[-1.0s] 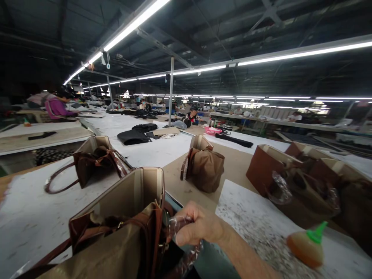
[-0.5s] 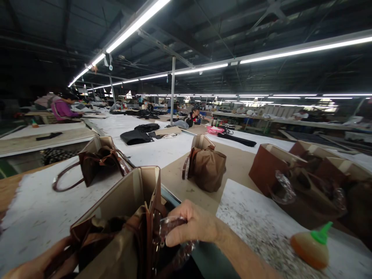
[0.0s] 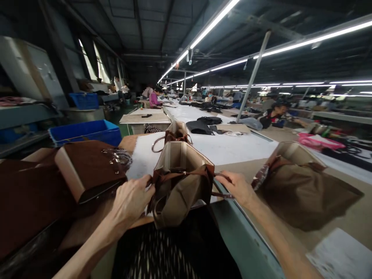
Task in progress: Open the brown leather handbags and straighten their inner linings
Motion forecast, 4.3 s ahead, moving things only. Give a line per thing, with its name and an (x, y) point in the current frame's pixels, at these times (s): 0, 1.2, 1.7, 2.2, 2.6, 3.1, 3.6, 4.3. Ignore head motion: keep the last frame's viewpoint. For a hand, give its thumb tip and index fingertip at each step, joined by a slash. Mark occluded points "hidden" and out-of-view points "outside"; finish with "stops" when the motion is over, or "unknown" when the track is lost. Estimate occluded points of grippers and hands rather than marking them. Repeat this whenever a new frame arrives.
brown leather handbag with olive lining: (182, 182) (175, 177) (175, 176) (174, 178) (179, 176) (183, 182) (182, 182) (181, 187)
right hand: (220, 177)/(222, 184) (167, 185)/(164, 190) unknown

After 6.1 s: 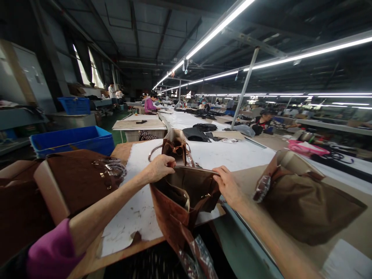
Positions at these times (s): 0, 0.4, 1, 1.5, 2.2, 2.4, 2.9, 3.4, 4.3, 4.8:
brown leather handbag with olive lining: (182, 203) (180, 204) (183, 202) (182, 201) (182, 202) (181, 202) (183, 200) (183, 201) (186, 216) (174, 219)
left hand: (173, 171)/(171, 172) (174, 169)/(171, 171) (172, 169)/(171, 170) (171, 168)/(171, 169) (173, 168)/(175, 165) (173, 169)/(178, 163) (179, 166)/(181, 167) (179, 166)/(181, 168) (171, 169)/(173, 159) (142, 223)/(131, 195)
right hand: (216, 177)/(210, 173) (206, 178)/(205, 170) (205, 170)/(204, 172) (200, 167)/(199, 169) (187, 164)/(187, 166) (185, 164)/(185, 166) (198, 167)/(199, 170) (212, 169)/(212, 174) (189, 170)/(189, 167) (179, 170)/(179, 171)

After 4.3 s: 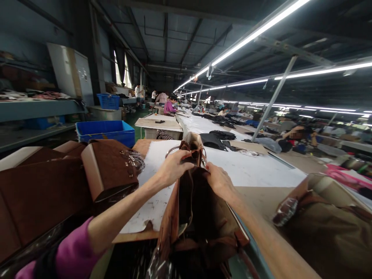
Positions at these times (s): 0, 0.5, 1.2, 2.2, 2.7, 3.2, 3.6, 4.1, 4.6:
brown leather handbag with olive lining: (201, 217) (189, 217) (183, 207) (184, 204) (186, 206) (186, 203) (188, 203) (189, 204) (200, 206)
left hand: (192, 170)/(194, 160) (162, 212)/(154, 185) (158, 195)/(164, 183) (166, 181)/(170, 179) (166, 179)/(170, 182) (169, 178)/(170, 180) (176, 177)/(174, 177) (181, 173)/(178, 175) (190, 174)/(188, 176)
right hand: (207, 174)/(206, 172) (196, 172)/(196, 174) (197, 186)/(190, 182) (192, 171)/(193, 170) (194, 171)/(196, 173) (194, 168)/(196, 172) (194, 167)/(195, 173) (194, 168)/(195, 173) (210, 187)/(212, 170)

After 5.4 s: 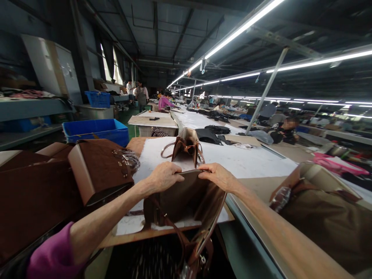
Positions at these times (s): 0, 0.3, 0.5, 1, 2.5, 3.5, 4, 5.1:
brown leather handbag with olive lining: (189, 205) (187, 206) (187, 204) (192, 211) (208, 215) (199, 196) (206, 209) (211, 213)
left hand: (182, 178)/(178, 182) (182, 175)/(178, 177) (190, 171)/(188, 171) (193, 172)/(192, 176) (191, 169)/(190, 173) (186, 170)/(185, 172) (188, 168)/(191, 170) (192, 167)/(193, 164)
right hand: (202, 176)/(197, 177) (199, 174)/(197, 176) (198, 173)/(196, 174) (215, 182)/(213, 181) (206, 168)/(205, 169) (201, 170)/(196, 172) (204, 166)/(204, 169) (202, 162)/(202, 165)

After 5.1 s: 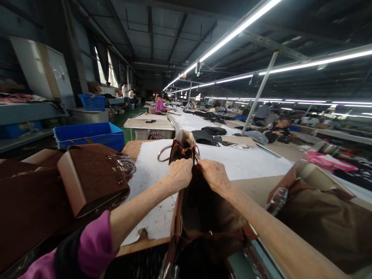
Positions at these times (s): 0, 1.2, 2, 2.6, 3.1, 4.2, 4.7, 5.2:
brown leather handbag with olive lining: (209, 219) (204, 215) (205, 217) (209, 216) (201, 217) (218, 222) (189, 202) (180, 197)
left hand: (188, 171)/(190, 168) (190, 170)/(189, 173) (188, 168)/(188, 173) (185, 172)/(187, 173) (168, 204)/(167, 214) (155, 198)/(156, 185) (168, 185)/(169, 179) (158, 170)/(161, 166)
right hand: (199, 165)/(199, 169) (199, 169)/(195, 169) (199, 169)/(194, 171) (203, 170)/(199, 172) (204, 170)/(202, 173) (247, 185)/(236, 181) unknown

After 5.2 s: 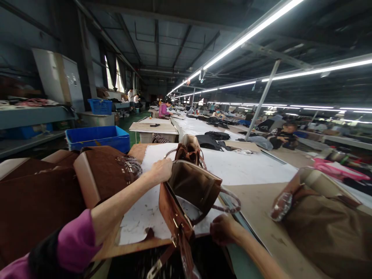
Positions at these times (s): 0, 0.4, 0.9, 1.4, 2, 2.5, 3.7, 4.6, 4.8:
brown leather handbag with olive lining: (187, 198) (188, 199) (195, 209) (193, 211) (203, 209) (196, 208) stops
left hand: (167, 171)/(169, 168) (170, 168)/(177, 160) (183, 173)/(193, 158) (186, 179)/(196, 176) (196, 182)/(199, 179) (192, 177)/(192, 176) (190, 174)/(193, 167) (194, 175)/(197, 174) (194, 175)/(197, 174)
right hand: (210, 226)/(213, 230) (221, 190)/(227, 175) (230, 193)/(222, 185) (232, 197)/(224, 191) (238, 200)/(230, 192) (236, 193)/(229, 190) (231, 187)/(228, 186) (222, 186)/(218, 173) (219, 185)/(218, 175)

